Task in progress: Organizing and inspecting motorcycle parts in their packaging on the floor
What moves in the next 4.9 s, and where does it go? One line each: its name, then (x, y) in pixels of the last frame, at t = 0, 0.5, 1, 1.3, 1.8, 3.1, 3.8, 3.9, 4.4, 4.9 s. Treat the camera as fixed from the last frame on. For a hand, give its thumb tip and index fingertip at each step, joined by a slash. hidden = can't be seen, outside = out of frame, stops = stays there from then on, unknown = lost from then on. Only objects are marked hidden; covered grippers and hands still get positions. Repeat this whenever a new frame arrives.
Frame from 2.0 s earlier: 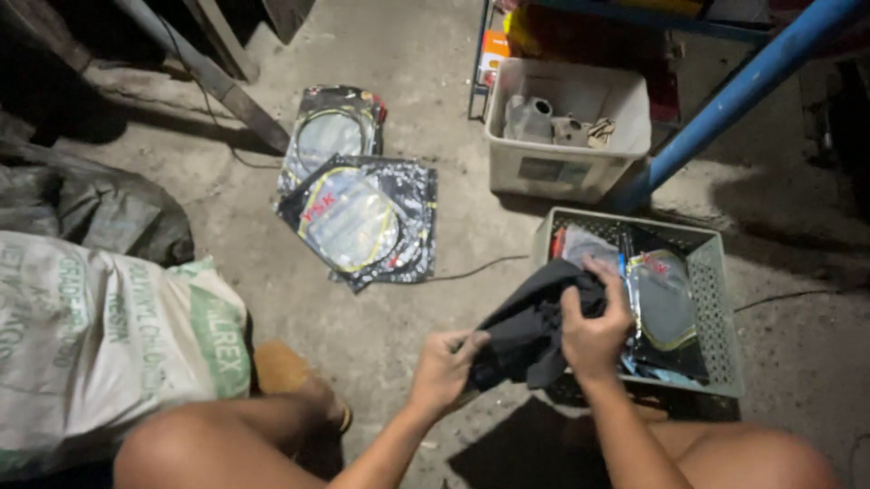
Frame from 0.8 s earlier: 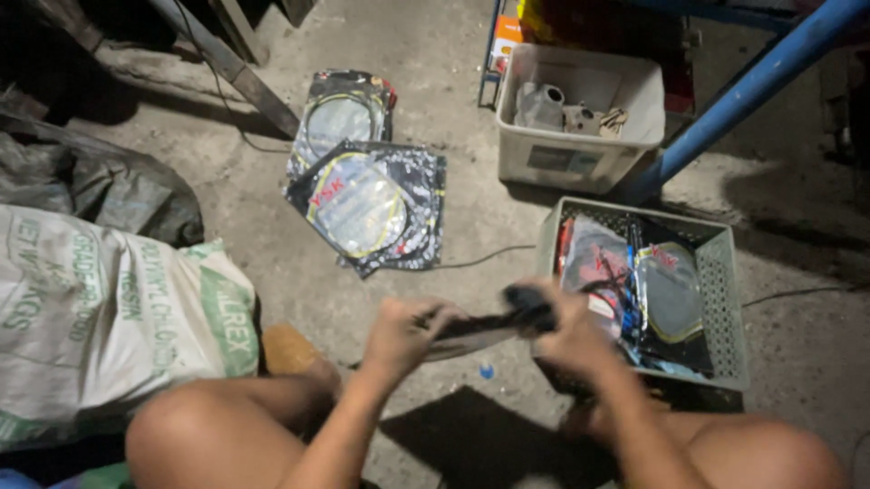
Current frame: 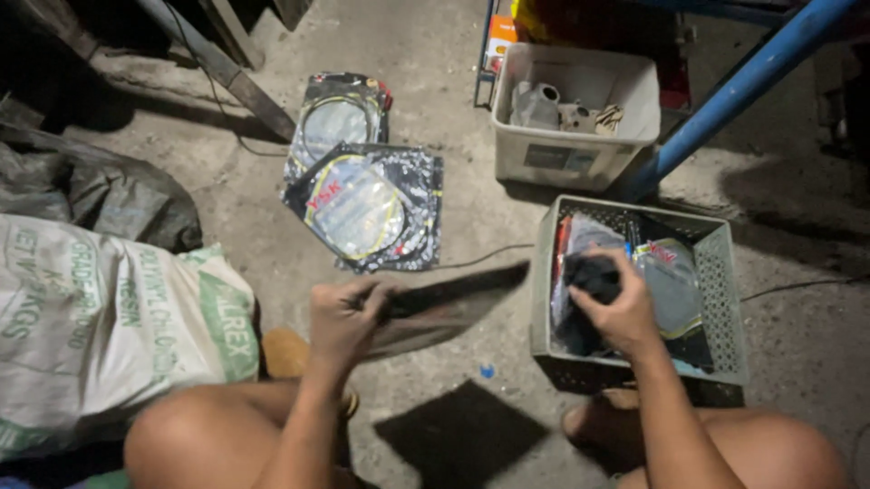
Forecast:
black cloth rag: (589, 288) (538, 312) (543, 317) (493, 311) (507, 308) (506, 337) (565, 317) (566, 331) (549, 308) (474, 333)
black YSK parts packet with yellow-rimmed window: (438, 310) (451, 314) (479, 343) (465, 382) (468, 391) (468, 394) (489, 358) (493, 358) (485, 342) (457, 362)
left hand: (392, 289)/(392, 293) (385, 283)/(393, 290) (463, 363)/(464, 344) (477, 357)/(484, 331) (477, 365)/(483, 343) (480, 367)/(491, 334) (479, 363)/(487, 311) (480, 366)/(489, 314) (468, 319)/(487, 337) (444, 298)/(473, 308)
right hand: (572, 293)/(586, 253) (522, 295)/(536, 268) (526, 284)/(545, 272) (492, 314)/(489, 289) (501, 304)/(507, 285) (491, 334)/(496, 319) (550, 288)/(553, 259) (540, 307)/(542, 274) (526, 322)/(532, 304) (467, 358)/(483, 299)

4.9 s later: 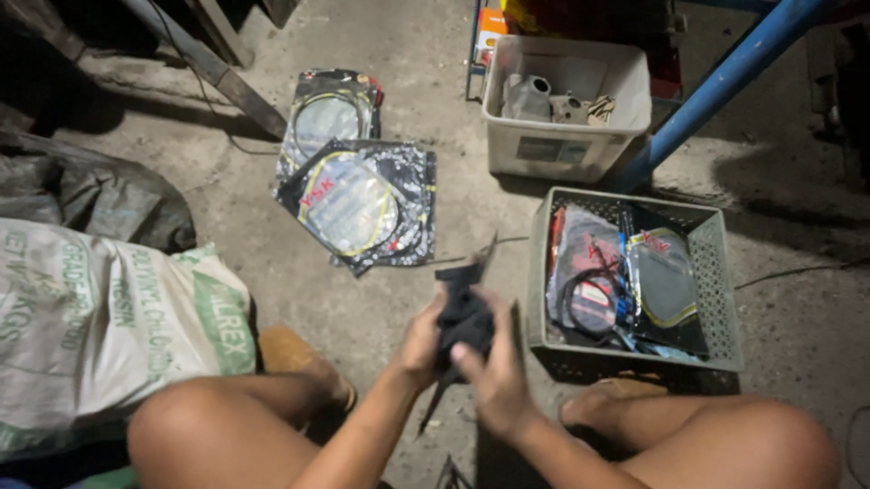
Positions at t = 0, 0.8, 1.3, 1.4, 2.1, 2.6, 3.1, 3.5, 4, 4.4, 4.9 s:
black cloth rag: (466, 326) (480, 322) (495, 310) (482, 326) (477, 329) (520, 310) (516, 315) (520, 316) (554, 301) (495, 325) (554, 301)
black YSK parts packet with yellow-rimmed window: (451, 356) (460, 362) (468, 361) (464, 359) (463, 370) (476, 333) (472, 343) (469, 333) (467, 327) (441, 325) (450, 333)
left hand: (437, 292)/(466, 302) (452, 303)/(483, 300) (459, 300)/(489, 299) (456, 299)/(483, 299) (453, 303)/(478, 298) (481, 310)/(477, 344) (456, 295)/(471, 319) (441, 285)/(449, 295) (444, 301)/(448, 323) (440, 325)/(454, 314) (376, 285)/(383, 263)
right hand: (460, 352)/(475, 292) (478, 323)/(487, 286) (489, 308)/(506, 279) (466, 338)/(484, 300) (473, 336)/(474, 301) (523, 310)/(519, 275) (518, 297)/(524, 277) (530, 289)/(536, 269) (567, 275)/(575, 248) (497, 341)/(496, 290) (539, 311)/(545, 265)

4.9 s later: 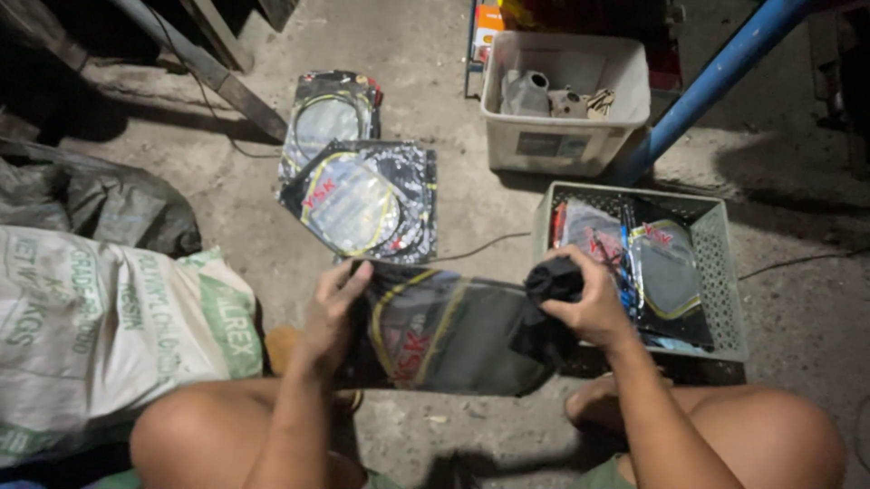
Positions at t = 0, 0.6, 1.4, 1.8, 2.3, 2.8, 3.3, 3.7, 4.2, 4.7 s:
black cloth rag: (552, 299) (534, 318) (460, 320) (514, 293) (453, 360) (510, 303) (471, 340) (488, 327) (483, 338) (514, 299)
black YSK parts packet with yellow-rimmed window: (449, 331) (456, 373) (454, 379) (477, 348) (504, 338) (470, 367) (451, 382) (456, 380) (493, 300) (458, 379)
left hand: (375, 285)/(382, 263) (429, 357)/(413, 340) (458, 344)/(471, 319) (452, 343)/(472, 287) (456, 307)/(467, 316) (464, 326)/(470, 299) (465, 356)/(474, 342) (464, 351)/(472, 340) (479, 355)/(502, 330) (487, 355)/(499, 296)
right hand: (537, 309)/(543, 263) (537, 353)/(521, 312) (466, 346)/(463, 297) (508, 307)/(523, 266) (455, 373)/(445, 334) (522, 282)/(547, 255) (471, 364)/(463, 315) (490, 338)/(492, 295) (483, 350)/(477, 319) (512, 299)/(522, 270)

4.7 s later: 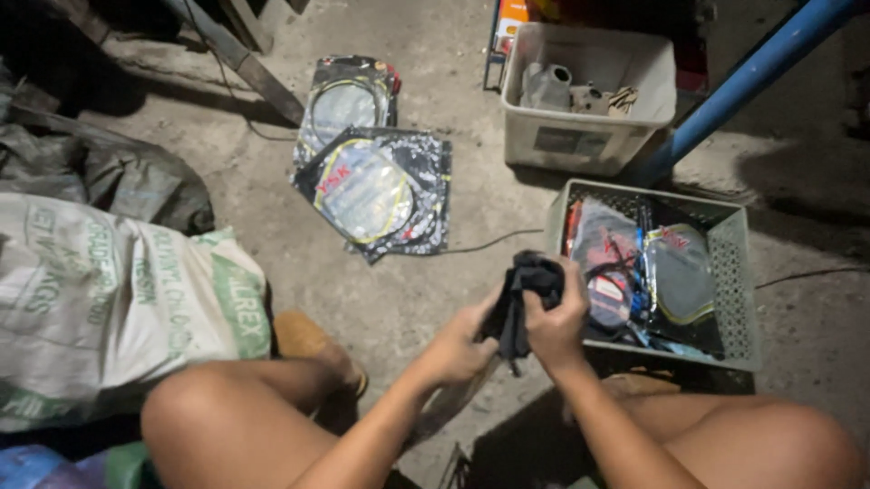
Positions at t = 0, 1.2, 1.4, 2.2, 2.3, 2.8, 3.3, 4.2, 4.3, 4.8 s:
black cloth rag: (529, 292) (503, 314) (470, 352) (518, 327) (532, 308) (511, 315) (547, 296) (499, 324) (485, 335) (513, 310)
black YSK parts packet with yellow-rimmed window: (469, 369) (463, 375) (471, 374) (481, 364) (484, 356) (473, 339) (488, 311) (469, 361) (465, 365) (482, 355)
left hand: (499, 346)/(513, 288) (472, 320)/(491, 272) (464, 284)/(481, 299) (479, 286)/(496, 293) (490, 286)/(505, 292) (475, 291)/(490, 293) (469, 285)/(483, 288) (471, 355)/(479, 337) (467, 362)/(468, 358) (479, 340)/(490, 333)
right hand: (527, 291)/(539, 263) (508, 324)/(507, 283) (467, 361)/(467, 327) (517, 295)/(527, 276) (533, 282)/(549, 268) (511, 297)/(520, 277) (533, 289)/(548, 256) (498, 342)/(507, 306) (486, 350)/(500, 320) (502, 317)/(507, 284)

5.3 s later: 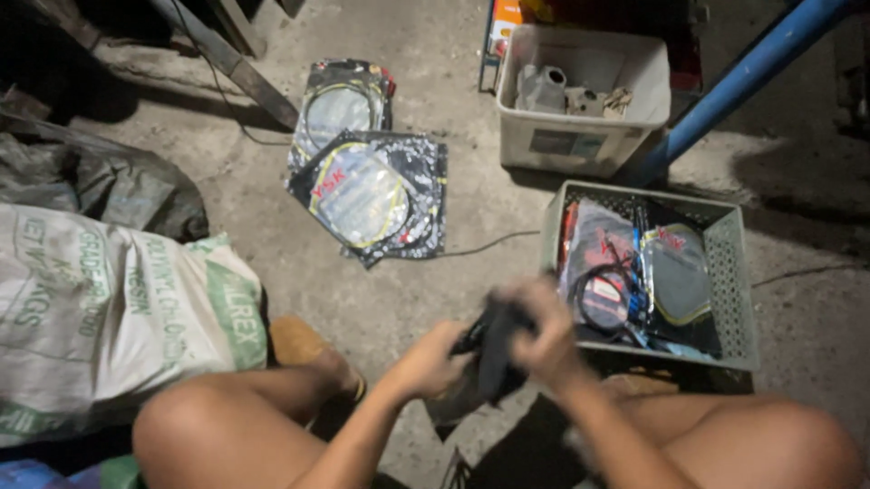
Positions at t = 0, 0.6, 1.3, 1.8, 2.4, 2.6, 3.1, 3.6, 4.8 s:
black cloth rag: (502, 342) (502, 325) (563, 311) (512, 294) (499, 319) (523, 289) (502, 331) (516, 313) (559, 300)
black YSK parts packet with yellow-rimmed window: (469, 378) (480, 367) (500, 361) (488, 371) (473, 387) (482, 385) (487, 385) (477, 383) (496, 356)
left hand: (472, 360)/(483, 349) (461, 348)/(482, 282) (460, 344)/(467, 309) (484, 342)/(488, 285) (474, 351)/(498, 330) (475, 362)/(507, 312) (476, 355)/(493, 295) (463, 354)/(483, 290) (457, 347)/(468, 291)
right hand: (514, 329)/(502, 294) (504, 346)/(499, 295) (535, 307)/(547, 293) (498, 313)/(507, 276) (489, 324)/(502, 289) (535, 310)/(541, 266) (505, 342)/(502, 299) (515, 323)/(528, 295) (551, 291)/(556, 268)

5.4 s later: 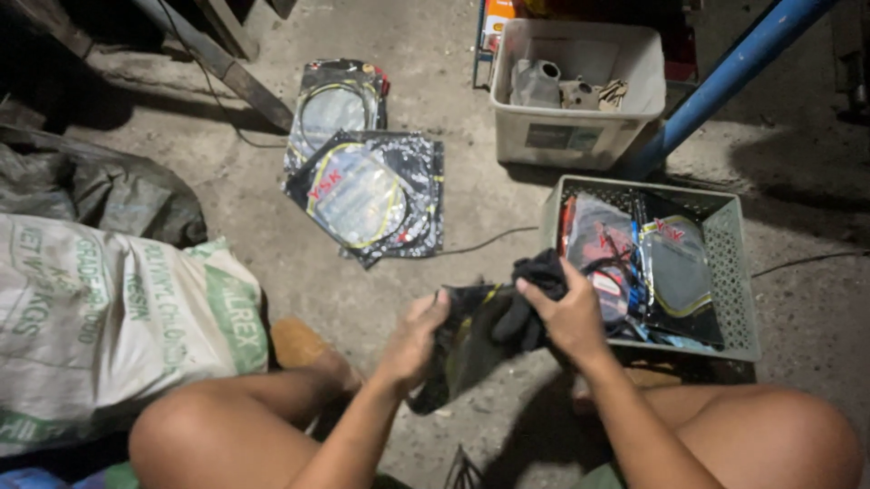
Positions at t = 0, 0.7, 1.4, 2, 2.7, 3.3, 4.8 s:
black cloth rag: (530, 299) (501, 302) (493, 310) (485, 335) (539, 298) (512, 315) (571, 294)
black YSK parts packet with yellow-rimmed window: (470, 345) (476, 353) (467, 339) (453, 390) (459, 347) (463, 325) (486, 301)
left hand: (442, 292)/(463, 309) (465, 310)/(494, 310) (431, 285)/(456, 278) (452, 335)/(471, 301) (434, 329)/(465, 278) (466, 349)/(462, 336) (440, 321)/(450, 318)
right hand: (518, 286)/(532, 275) (500, 311)/(502, 285) (485, 321)/(480, 294) (495, 304)/(497, 289) (544, 273)/(544, 259) (498, 324)/(510, 294) (589, 248)/(595, 248)

